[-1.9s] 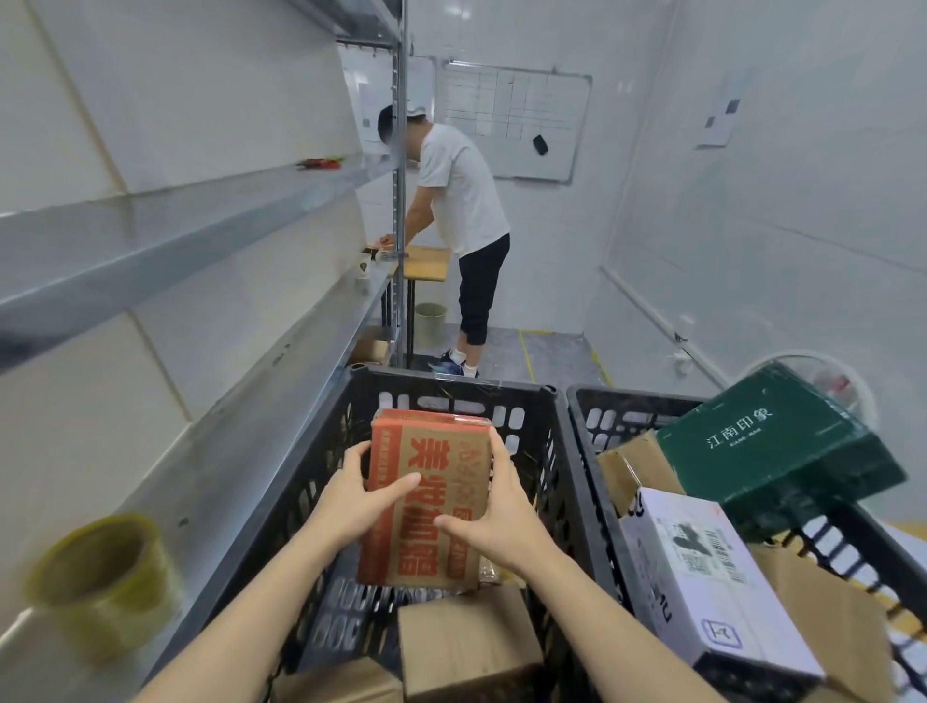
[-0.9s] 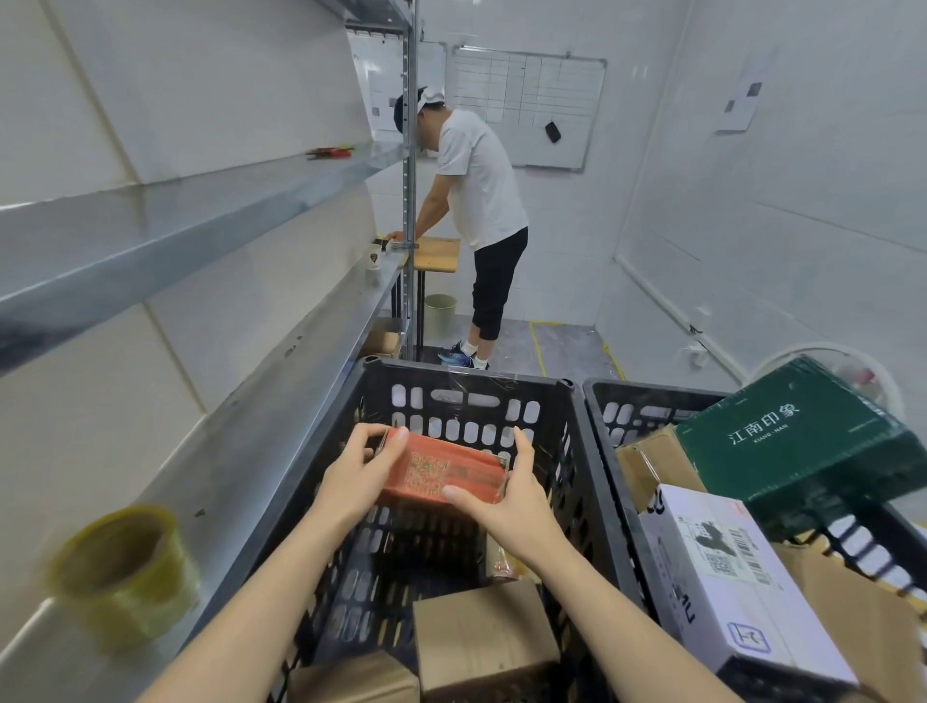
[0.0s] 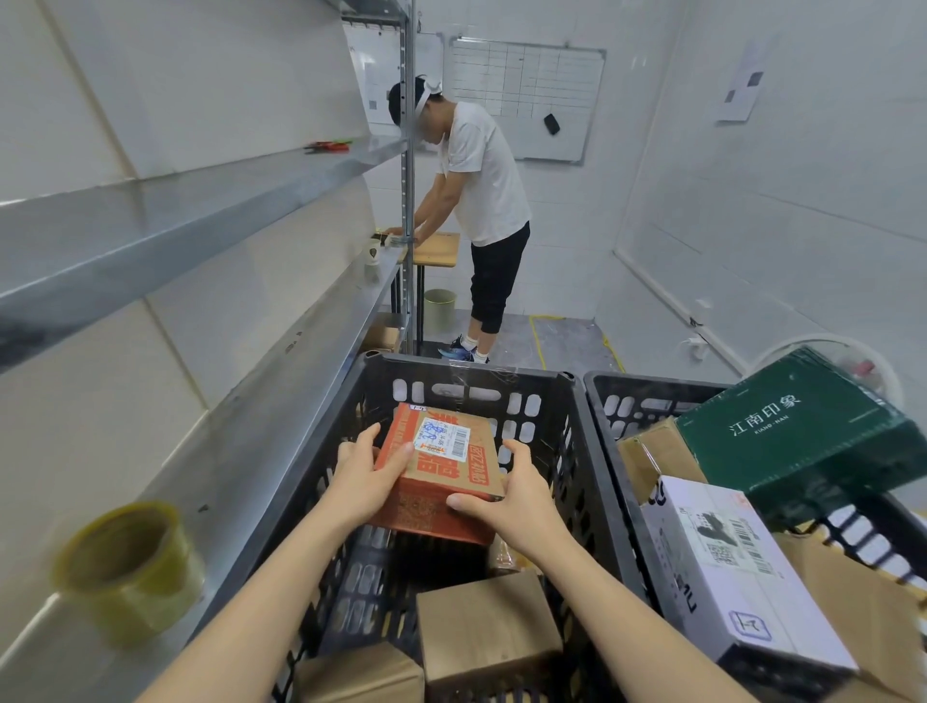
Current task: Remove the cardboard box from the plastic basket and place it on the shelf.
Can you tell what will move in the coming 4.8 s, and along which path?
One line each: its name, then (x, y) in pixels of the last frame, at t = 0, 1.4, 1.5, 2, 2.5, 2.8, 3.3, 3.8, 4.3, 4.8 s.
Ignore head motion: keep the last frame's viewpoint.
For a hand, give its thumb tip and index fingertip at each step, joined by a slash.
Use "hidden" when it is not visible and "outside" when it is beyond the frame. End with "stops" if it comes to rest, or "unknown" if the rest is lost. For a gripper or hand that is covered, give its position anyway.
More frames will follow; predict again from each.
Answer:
red-printed cardboard box: (439, 471) (442, 468) (442, 468) (443, 444) (450, 382) (442, 353) (448, 375) outside hidden hidden
left hand: (416, 442)/(381, 420) (448, 529)/(409, 423) (446, 527)/(408, 420) (443, 509)/(399, 400) (449, 457)/(399, 338) (439, 437)/(386, 304) (462, 487)/(347, 319) unknown
right hand: (437, 499)/(491, 437) (428, 543)/(482, 427) (428, 544)/(479, 426) (466, 489)/(479, 407) (503, 402)/(510, 327) (486, 367)/(496, 286) (523, 399)/(520, 276) outside/(391, 416) unknown

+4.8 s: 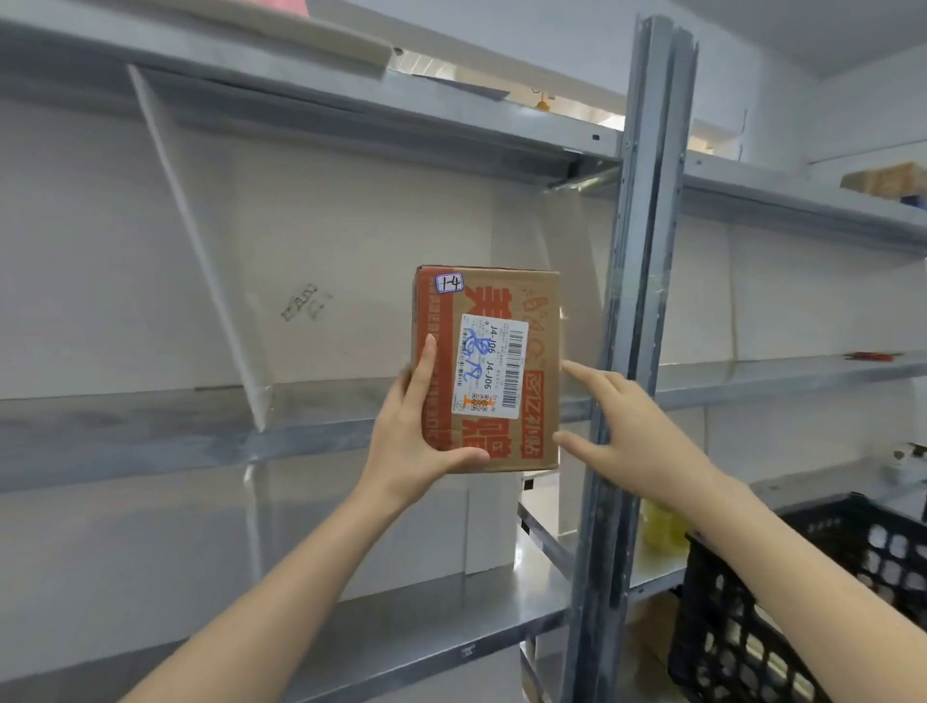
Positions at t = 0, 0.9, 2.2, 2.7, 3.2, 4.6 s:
red-printed cardboard box: (488, 368) (363, 304) (362, 324) (359, 324) (359, 324) hidden
left hand: (494, 454)/(430, 333) (372, 370)/(317, 278) (358, 374)/(287, 295) (366, 359)/(343, 315) (598, 421)/(582, 376) (887, 547)/(883, 521)
right hand: (548, 431)/(559, 348) (396, 355)/(412, 277) (400, 375)/(404, 302) (425, 377)/(425, 308) (645, 449)/(644, 384) (914, 575)/outside

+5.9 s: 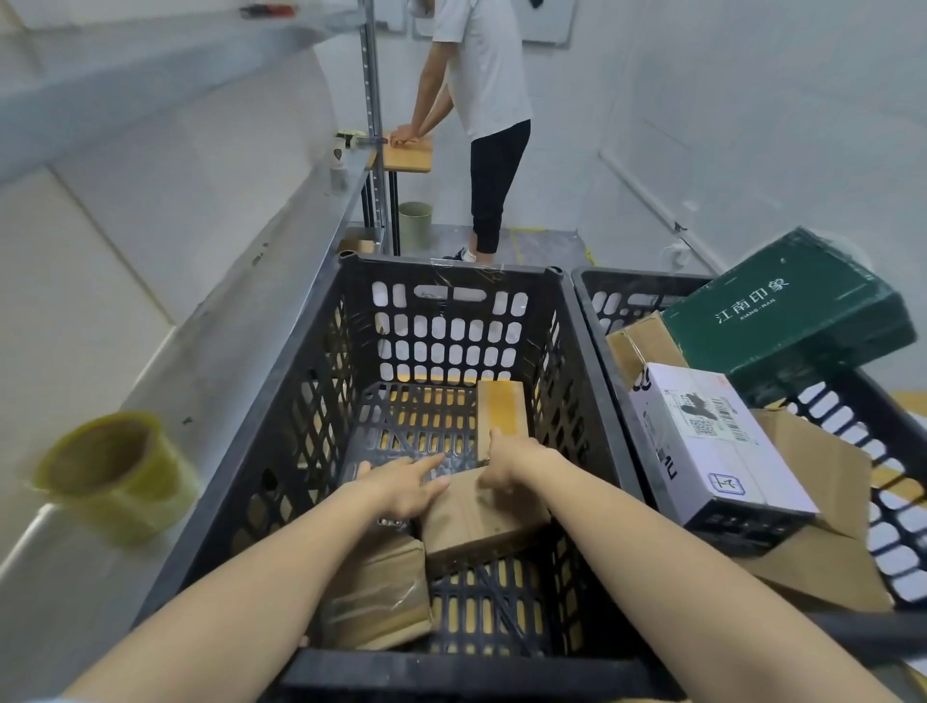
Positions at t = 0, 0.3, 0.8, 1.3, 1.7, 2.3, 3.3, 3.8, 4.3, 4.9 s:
plain brown cardboard box with white label: (484, 515) (479, 521) (454, 481) (446, 452) (438, 441) (437, 426) (438, 404) (436, 392) (441, 384) (448, 382)
left hand: (448, 472)/(441, 449) (448, 473)/(426, 458) (433, 421)/(403, 413) (409, 402)/(387, 389) (394, 393)/(373, 400) (399, 388)/(372, 394) (394, 380)/(377, 389) (423, 378)/(367, 363) (438, 383)/(396, 373) (445, 423)/(411, 363)
right hand: (480, 477)/(496, 442) (472, 482)/(497, 439) (458, 455)/(504, 410) (449, 450)/(496, 391) (448, 443)/(495, 381) (442, 442)/(484, 370) (438, 422)/(492, 342) (423, 419)/(487, 335) (420, 412)/(493, 321) (463, 407)/(494, 321)

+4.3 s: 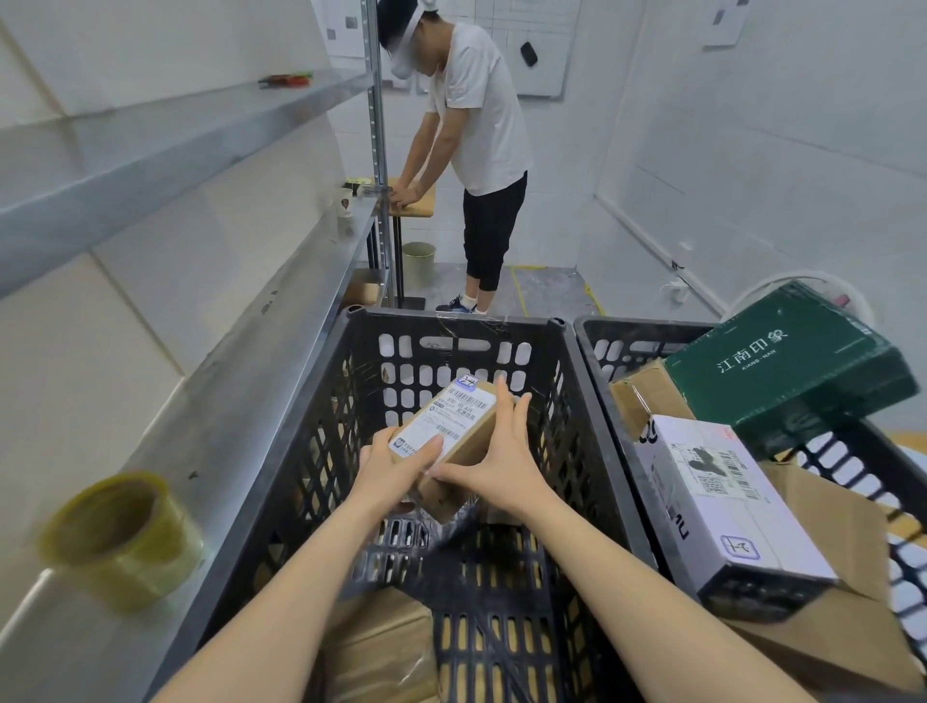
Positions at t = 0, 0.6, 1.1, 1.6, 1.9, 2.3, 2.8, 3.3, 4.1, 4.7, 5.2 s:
plain brown cardboard box with white label: (449, 442) (456, 439) (450, 445) (446, 451) (443, 436) (426, 379) (408, 377) outside hidden hidden hidden
left hand: (446, 440)/(404, 426) (453, 479)/(419, 417) (455, 491)/(418, 406) (460, 504)/(419, 407) (456, 485)/(415, 389) (445, 436)/(394, 331) (433, 442)/(348, 304) unknown
right hand: (428, 470)/(499, 377) (471, 462)/(500, 375) (452, 483)/(480, 387) (452, 494)/(474, 397) (462, 474)/(480, 380) (478, 394)/(480, 334) (472, 377)/(447, 267) outside/(314, 394) unknown

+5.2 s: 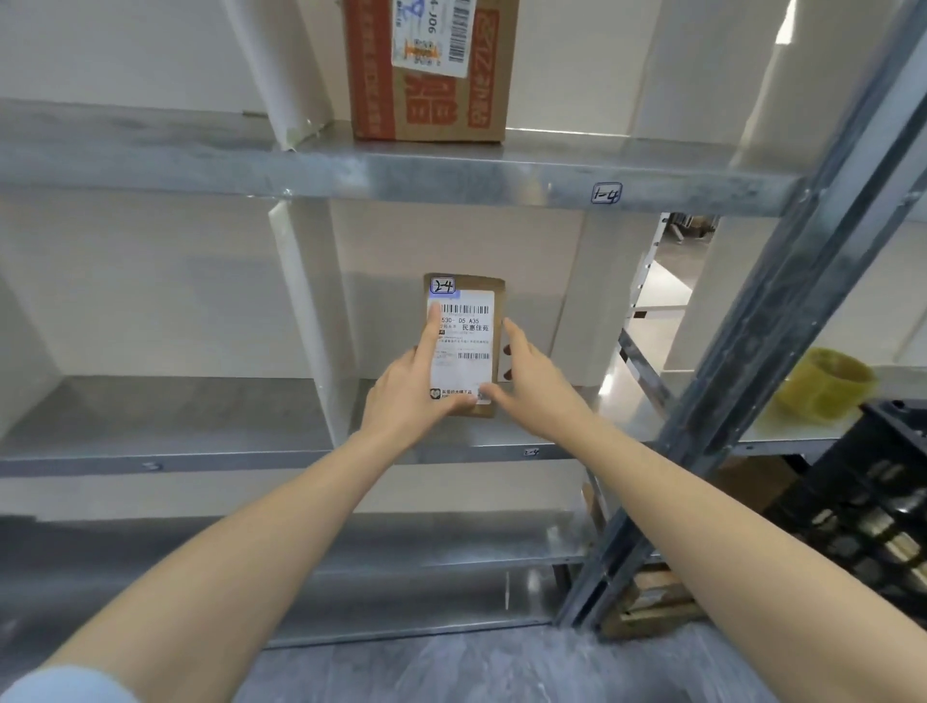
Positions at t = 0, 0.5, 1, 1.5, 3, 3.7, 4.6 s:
plain brown cardboard box with white label: (463, 345) (443, 369) (430, 366) (423, 372) hidden hidden hidden
left hand: (477, 394)/(433, 301) (443, 415)/(417, 338) (426, 408)/(392, 344) (420, 415)/(390, 353) outside outside outside
right hand: (483, 387)/(500, 322) (464, 405)/(472, 343) (449, 400)/(460, 345) (443, 408)/(455, 352) outside outside outside

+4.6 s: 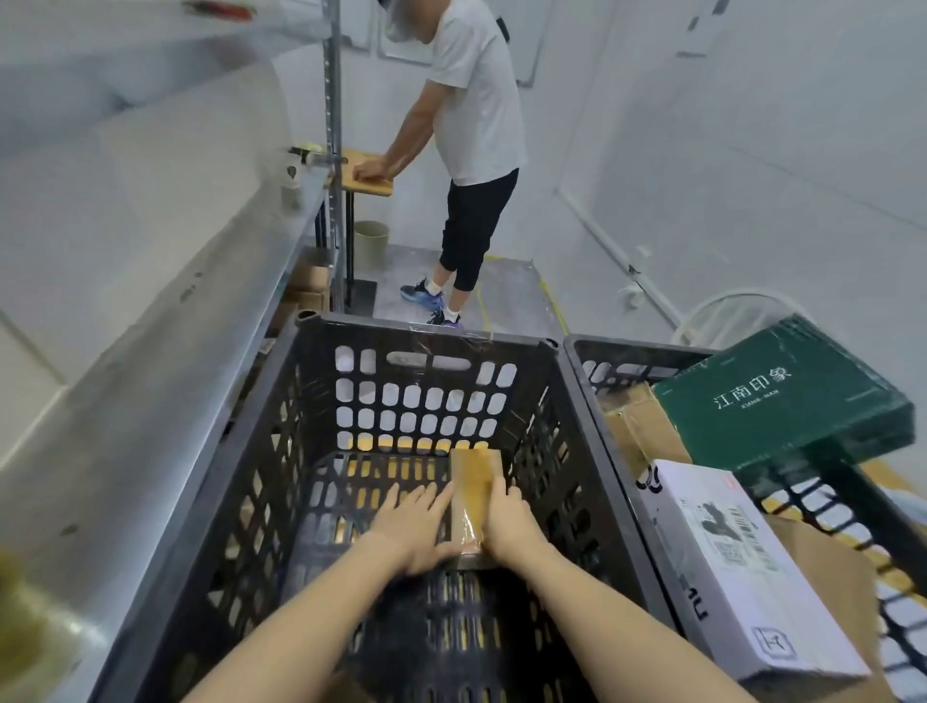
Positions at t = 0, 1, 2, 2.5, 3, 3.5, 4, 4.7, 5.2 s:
small cardboard box with yellow tape: (475, 503) (451, 457) (431, 478) (410, 461) (401, 453) (420, 460) (413, 477) (404, 493) (426, 455)
left hand: (465, 541)/(453, 473) (452, 540)/(408, 407) (441, 574)/(432, 437) (431, 551)/(409, 430) (427, 504)/(385, 419) (437, 528)/(394, 432) (440, 566)/(391, 409) (411, 559)/(384, 421) (440, 532)/(408, 374)
right hand: (482, 514)/(495, 473) (471, 460)/(484, 407) (442, 488)/(462, 411) (418, 514)/(447, 423) (440, 485)/(462, 429) (423, 508)/(457, 421) (416, 532)/(451, 423) (426, 524)/(440, 432) (466, 478)/(475, 385)

